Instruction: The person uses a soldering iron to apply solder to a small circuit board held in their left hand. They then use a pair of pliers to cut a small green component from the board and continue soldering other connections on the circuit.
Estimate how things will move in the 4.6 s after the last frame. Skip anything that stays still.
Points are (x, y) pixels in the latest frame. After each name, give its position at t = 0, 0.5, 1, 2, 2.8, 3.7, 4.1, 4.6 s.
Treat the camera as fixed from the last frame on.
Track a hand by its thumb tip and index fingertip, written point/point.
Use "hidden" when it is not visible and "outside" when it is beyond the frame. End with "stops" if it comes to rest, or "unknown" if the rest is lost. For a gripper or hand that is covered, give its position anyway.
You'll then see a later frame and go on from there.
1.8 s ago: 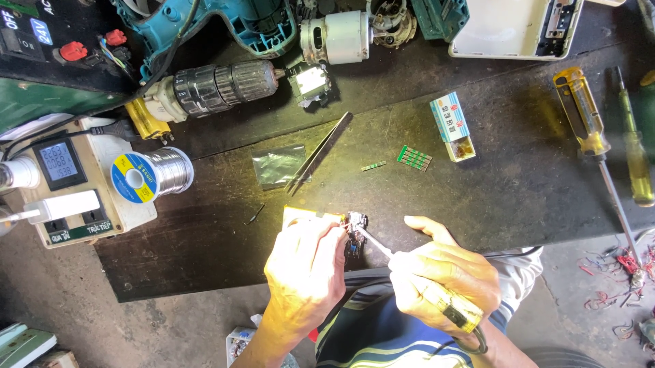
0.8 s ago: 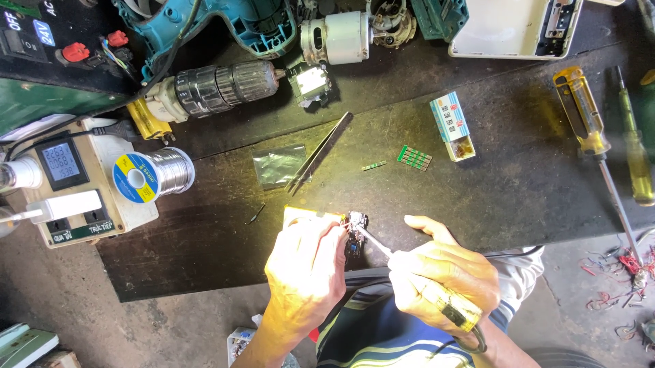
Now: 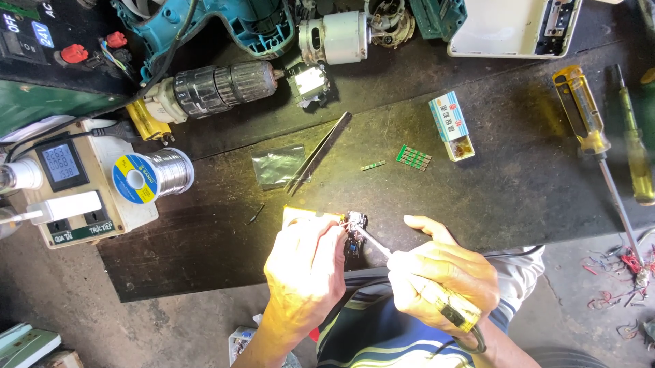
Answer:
yellow-handled soldering iron: (434, 293) (435, 293) (448, 283) (444, 277) (385, 256) (385, 259) (386, 258) (379, 259)
battery pack with copper coil and circuit board: (333, 223) (333, 222) (332, 221) (329, 222) (329, 224) (323, 239) stops
left hand: (342, 236)/(342, 228) (342, 236)/(342, 228) (343, 235)/(341, 226) (338, 237)/(338, 228) (336, 237)/(340, 231) (291, 264)/(288, 235) (304, 280)/(301, 266) (328, 289)/(325, 282)
right hand: (392, 260)/(401, 269) (393, 262)/(402, 267) (418, 275)/(424, 263) (421, 272)/(418, 265) (355, 265)/(370, 241) (359, 262)/(359, 227) (360, 266)/(361, 230) (367, 264)/(355, 248)

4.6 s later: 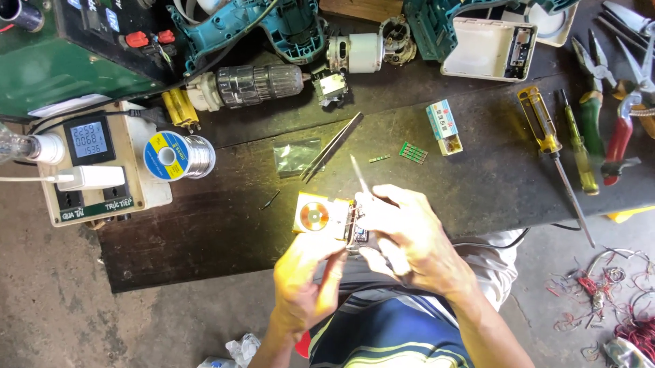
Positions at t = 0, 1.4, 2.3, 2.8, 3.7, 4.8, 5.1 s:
yellow-handled soldering iron: (385, 233) (407, 245) (403, 254) (403, 259) stops
left hand: (342, 254)/(341, 246) (341, 245)/(345, 233) (348, 257)/(350, 257) (348, 256)/(346, 257) (347, 254)/(337, 244) (350, 254)/(348, 255) (342, 248)/(344, 245)
right hand: (372, 242)/(366, 220) (372, 245)/(396, 242) (372, 249)/(390, 249) (370, 249)/(386, 254) (367, 249)/(385, 257) (375, 258)/(377, 248) (381, 258)/(383, 229)

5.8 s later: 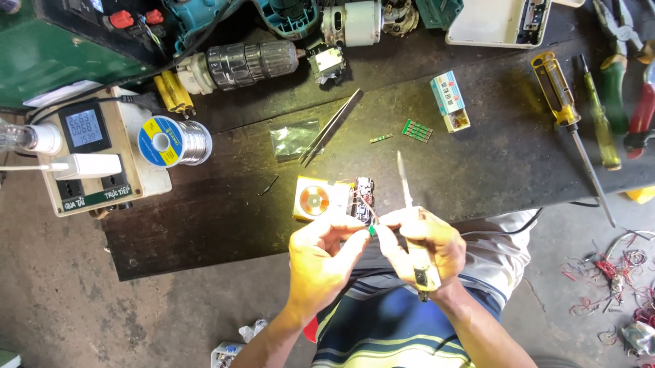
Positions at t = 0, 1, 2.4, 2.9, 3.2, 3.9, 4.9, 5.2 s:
yellow-handled soldering iron: (416, 243) (406, 228) (416, 227) (406, 214) (405, 218) (407, 216) (396, 201) (418, 195)
battery pack with copper coil and circuit board: (334, 201) (334, 201) (333, 198) (332, 196) (332, 195) (335, 194) (334, 188) (333, 187)
small green wired circuit strip: (372, 231) (355, 232) (360, 213) (362, 208) (364, 206) (364, 204) stops
left hand: (368, 236)/(365, 231) (351, 241)/(354, 232) (355, 219)/(347, 220) (359, 215)/(351, 214) (360, 216)/(353, 214) (365, 216)/(370, 223) (354, 210)/(343, 232) (354, 210)/(346, 236)
right hand: (382, 231)/(409, 231) (373, 223)/(395, 209) (382, 215)/(399, 219) (371, 210)/(389, 198) (368, 219)/(392, 201) (375, 207)/(397, 208) (376, 198)/(377, 177) (401, 189)/(398, 177)

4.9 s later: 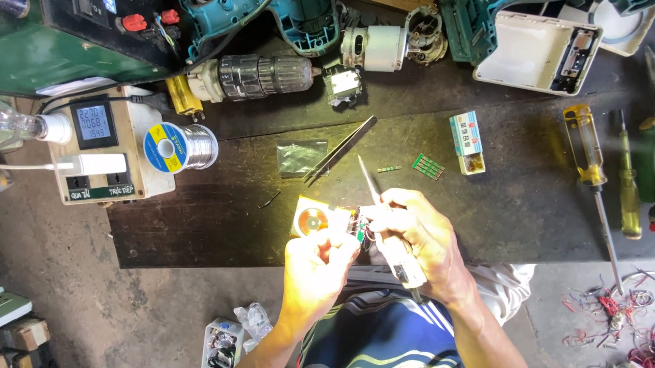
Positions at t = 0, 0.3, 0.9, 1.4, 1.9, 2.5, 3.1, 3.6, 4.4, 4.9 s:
yellow-handled soldering iron: (394, 245) (417, 244) (442, 255) (428, 251) (428, 265) (407, 279) (408, 279) (380, 264) (406, 275) (411, 273)
battery pack with copper coil and circuit board: (333, 221) (332, 221) (329, 217) (333, 215) (332, 217) (351, 215) (349, 225) (331, 234) (340, 230) (339, 231)
small green wired circuit strip: (360, 235) (360, 236) (362, 231) (368, 229) (385, 234) (370, 244) (371, 240) hidden hidden (371, 240)
left hand: (351, 243)/(337, 266) (351, 244)/(339, 271) (357, 245)/(357, 268) (365, 242)/(374, 252) (385, 255)/(391, 276) (349, 216)/(349, 208) (345, 226)/(342, 218) (332, 247)/(316, 224) (335, 226)/(331, 222) (336, 227)/(330, 220)
right hand: (374, 236)/(377, 218) (401, 233)/(400, 221) (419, 256)/(421, 232) (389, 247)/(411, 239) (381, 279)/(415, 251) (369, 253)/(401, 264) (377, 246)/(398, 259) (366, 229)/(386, 237) (379, 239)/(398, 251) (381, 243)/(399, 251)

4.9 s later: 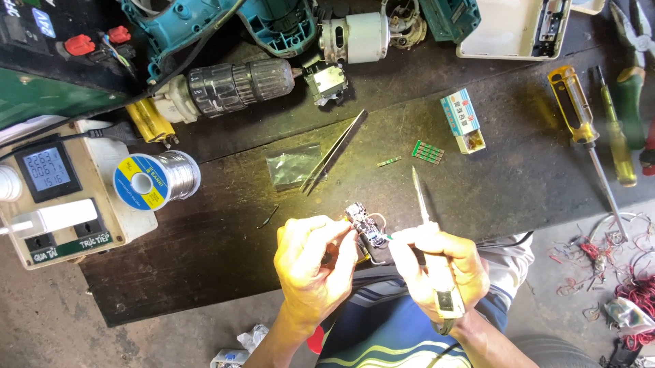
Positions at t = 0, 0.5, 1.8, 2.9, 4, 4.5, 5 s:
yellow-handled soldering iron: (437, 264) (410, 265) (379, 256) (433, 264) (438, 203) (438, 208) (496, 259)
battery pack with copper coil and circuit board: (356, 235) (351, 235) (350, 237) (353, 243) (407, 233) (406, 235) (399, 232)
small green wired circuit strip: (388, 238) (374, 230) hidden (380, 236) (388, 195) (389, 200) (384, 198)
metal tweezers: (335, 151) (335, 151) (335, 151) (335, 151) (335, 151) (365, 135) (380, 141)
left hand: (351, 232)/(344, 225) (349, 231)/(345, 231) (342, 229)/(345, 227) (334, 235)/(330, 219) (374, 196)/(384, 183) (381, 201)/(384, 189) (374, 197)/(372, 193)
right hand: (399, 239)/(420, 244) (379, 243)/(410, 248) (371, 247)/(366, 251) (387, 240)/(419, 244) (404, 198)/(411, 187) (433, 242)/(416, 193) (503, 274)/(482, 249)

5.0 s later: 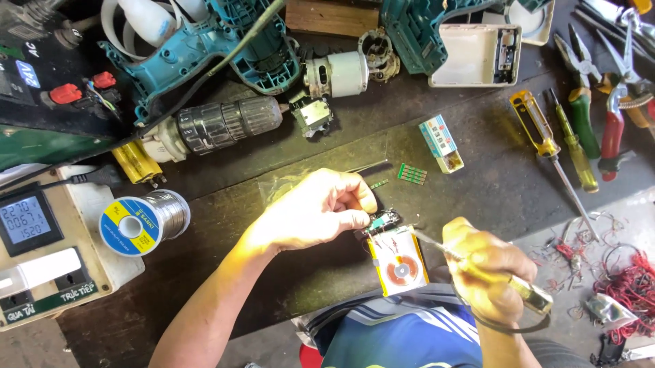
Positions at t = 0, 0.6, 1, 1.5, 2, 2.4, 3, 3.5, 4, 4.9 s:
yellow-handled soldering iron: (489, 274) (473, 269) (482, 268) (440, 294) (475, 256) (439, 310) (413, 322) (506, 332) (491, 331) (486, 328)
battery pack with copper coil and circuit board: (395, 256) (391, 256) (395, 254) (395, 246) (411, 231) stops
small green wired circuit strip: (377, 223) (370, 229) hidden hidden hidden hidden (387, 268) (388, 264) stops
left hand: (366, 222)/(365, 219) (365, 220)/(368, 224) (388, 221)/(365, 239) (372, 225)/(357, 247) (370, 264)/(369, 277) (371, 265)/(378, 273) (371, 270)/(378, 287) (383, 264)/(383, 281) stops
right hand: (497, 288)/(475, 266) (470, 270)/(469, 259) (485, 274)/(483, 261) (390, 286)/(424, 287) (436, 246)/(460, 256) (410, 293)/(413, 291) (388, 306)/(392, 322) (500, 343)/(501, 324) (470, 336)/(477, 318) (458, 327)/(464, 315)

